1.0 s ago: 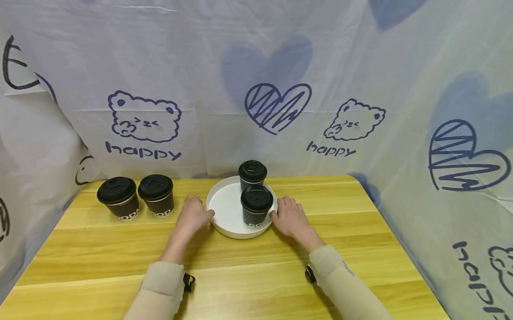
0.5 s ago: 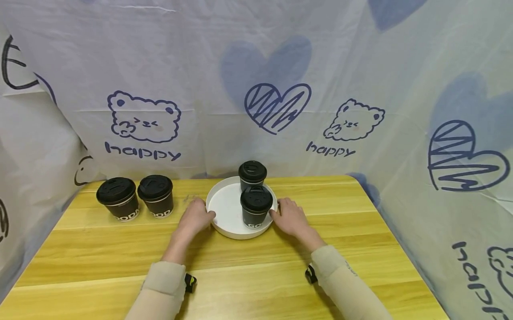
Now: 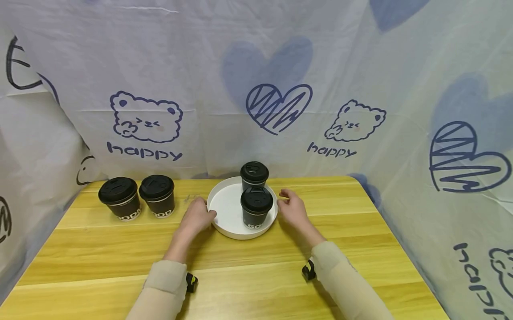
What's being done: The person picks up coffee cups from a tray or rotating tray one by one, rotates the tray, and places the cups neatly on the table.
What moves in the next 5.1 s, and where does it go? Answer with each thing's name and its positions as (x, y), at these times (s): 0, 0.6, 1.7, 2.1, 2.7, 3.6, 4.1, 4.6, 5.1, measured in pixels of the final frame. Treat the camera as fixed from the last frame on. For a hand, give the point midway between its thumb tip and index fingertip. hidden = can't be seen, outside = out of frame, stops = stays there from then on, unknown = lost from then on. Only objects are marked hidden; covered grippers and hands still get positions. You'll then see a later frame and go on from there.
black lidded coffee cup: (256, 207) (254, 209) (249, 209) (248, 209) (244, 208) (240, 208) (239, 207) stops
black lidded coffee cup: (254, 176) (257, 179) (260, 180) (261, 182) (264, 184) (264, 187) (265, 188) stops
right hand: (277, 193) (274, 200) (274, 205) (276, 198) (275, 200) stops

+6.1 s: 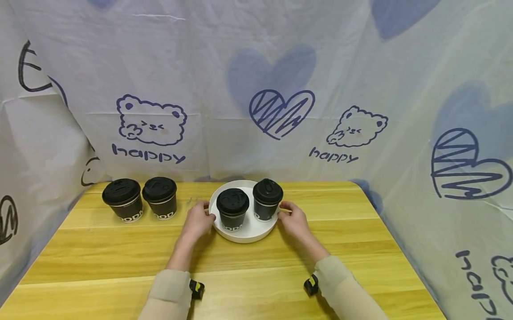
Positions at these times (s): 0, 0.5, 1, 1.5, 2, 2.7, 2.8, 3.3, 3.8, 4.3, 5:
black lidded coffee cup: (232, 209) (230, 207) (229, 206) (228, 205) (227, 204) (227, 202) stops
black lidded coffee cup: (267, 199) (267, 201) (266, 202) (266, 204) (265, 206) (263, 207) stops

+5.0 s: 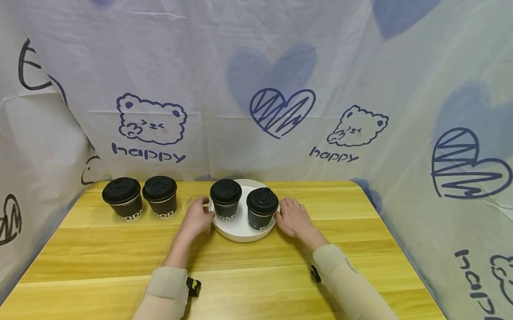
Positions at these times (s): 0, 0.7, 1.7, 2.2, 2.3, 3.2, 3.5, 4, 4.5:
black lidded coffee cup: (226, 199) (226, 199) (225, 199) (223, 197) (222, 196) (202, 199) (192, 201) (171, 207) (146, 214)
left hand: (211, 202) (220, 197) (224, 198) (222, 196) (221, 195) (202, 198) (192, 201) (171, 206) (149, 212)

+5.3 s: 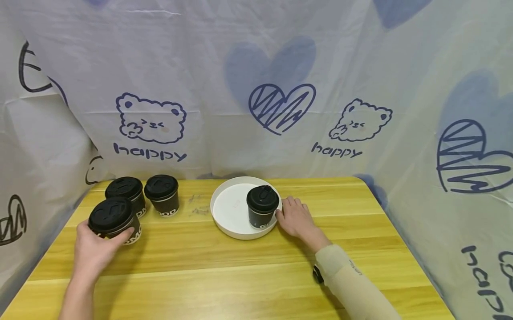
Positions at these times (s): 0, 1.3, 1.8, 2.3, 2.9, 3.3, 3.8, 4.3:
black lidded coffee cup: (115, 221) (105, 229) (105, 231) stops
left hand: (126, 221) (108, 228) (109, 229) (102, 222) (129, 197) (169, 188) (198, 191) (212, 200)

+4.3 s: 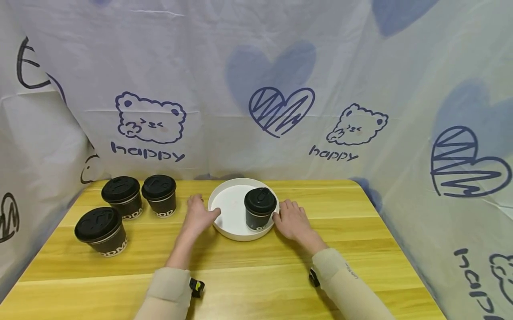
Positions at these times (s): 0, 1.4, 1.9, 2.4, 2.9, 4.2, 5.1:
black lidded coffee cup: (260, 209) (257, 210) (255, 210) (253, 211) (251, 211) (245, 212) (242, 211)
right hand: (274, 207) (276, 196) stops

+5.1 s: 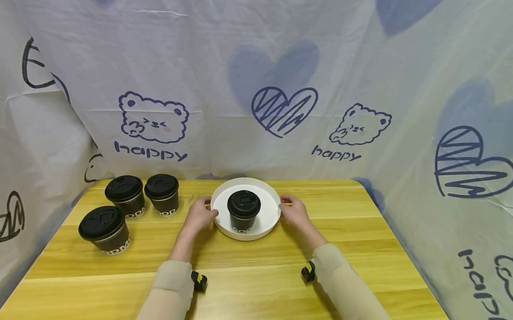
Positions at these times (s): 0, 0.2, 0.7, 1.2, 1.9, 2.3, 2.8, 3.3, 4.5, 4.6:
black lidded coffee cup: (244, 211) (242, 211) (240, 210) (238, 209) (234, 208) (232, 206) (232, 206) (230, 205) (229, 202) (228, 201)

